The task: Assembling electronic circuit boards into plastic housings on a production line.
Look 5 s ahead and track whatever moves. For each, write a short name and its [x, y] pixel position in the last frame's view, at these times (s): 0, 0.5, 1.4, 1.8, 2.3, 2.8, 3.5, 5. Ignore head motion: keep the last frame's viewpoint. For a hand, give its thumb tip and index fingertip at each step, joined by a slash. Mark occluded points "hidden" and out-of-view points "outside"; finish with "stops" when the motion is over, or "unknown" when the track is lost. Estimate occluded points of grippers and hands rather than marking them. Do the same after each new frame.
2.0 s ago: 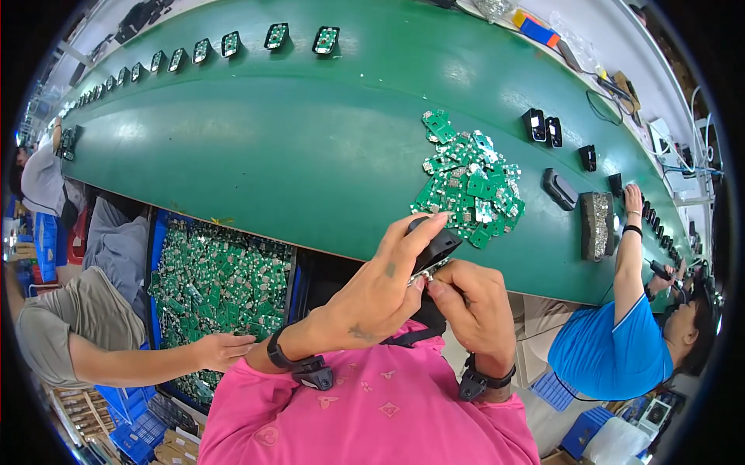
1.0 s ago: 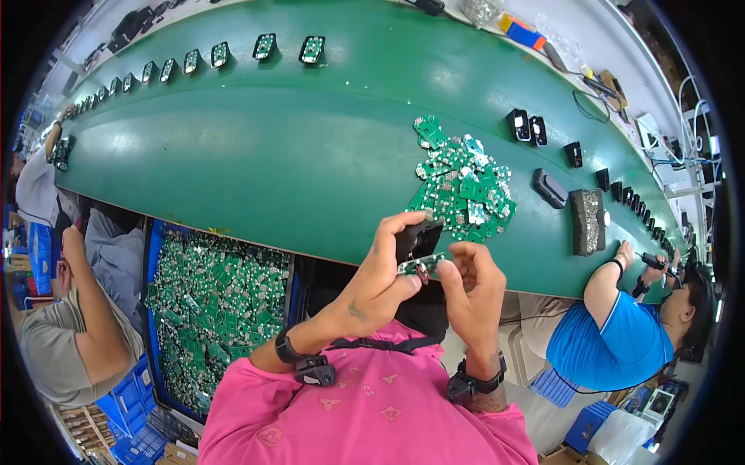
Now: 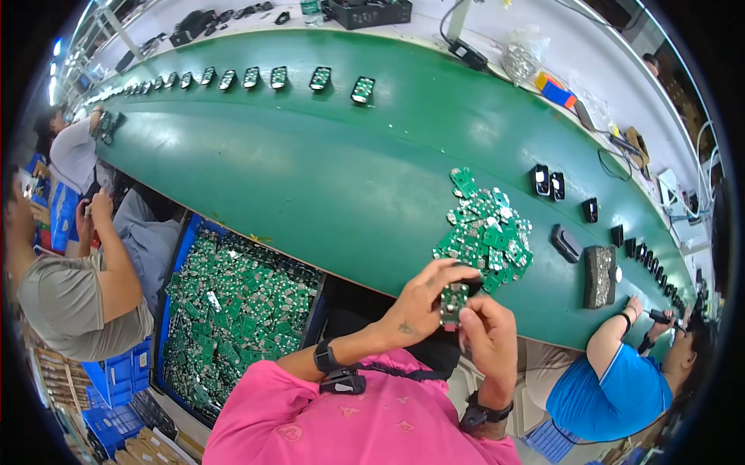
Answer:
black plastic housing: [461, 295] [465, 250] [440, 269] [447, 246] [417, 111] stops
green circuit board: [453, 303] [467, 254] [440, 269] [447, 246] [417, 111] stops
black plastic housing: [540, 179] [540, 179] [540, 179] [540, 179] [529, 172] [469, 229] [423, 255] [459, 267]
left hand: [452, 301]/[469, 268] [445, 286]/[457, 249] [433, 284]/[446, 261] [434, 249]/[450, 230] [405, 104]/[400, 96] [463, 250]/[451, 217] [409, 276]/[412, 255] [432, 295]/[438, 260]
right hand: [469, 307]/[466, 312] [466, 283]/[465, 287] [448, 278]/[454, 255] [451, 257]/[460, 240] [521, 186]/[537, 196] [457, 270]/[468, 264] [467, 257]/[480, 263] [448, 288]/[447, 282]

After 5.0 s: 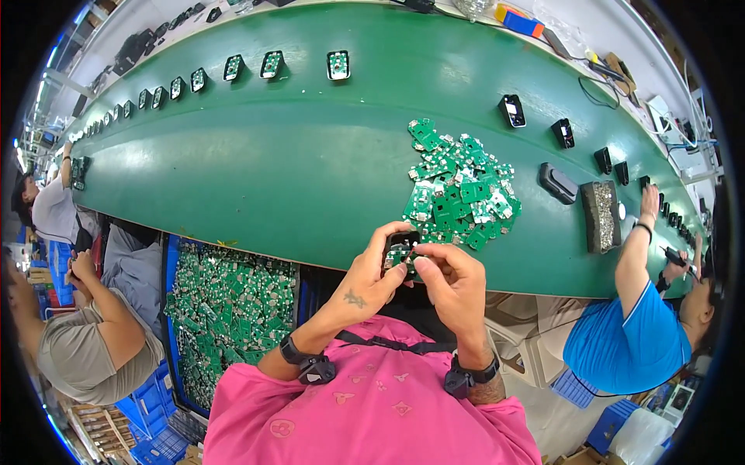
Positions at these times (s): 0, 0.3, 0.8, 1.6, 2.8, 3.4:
black plastic housing: [402, 249] [404, 246] [421, 257] [429, 267] [436, 270] [408, 253]
green circuit board: [403, 255] [406, 255] [418, 273] [421, 285] [424, 287] [417, 271]
left hand: [405, 267]/[406, 227] [405, 263]/[405, 219] [408, 284]/[417, 221] [412, 295]/[423, 228] [412, 299]/[431, 240] [411, 287]/[413, 220]
right hand: [420, 259]/[418, 252] [420, 261]/[413, 261] [426, 286]/[430, 286] [431, 297]/[438, 300] [435, 296]/[436, 294] [436, 278]/[438, 280]

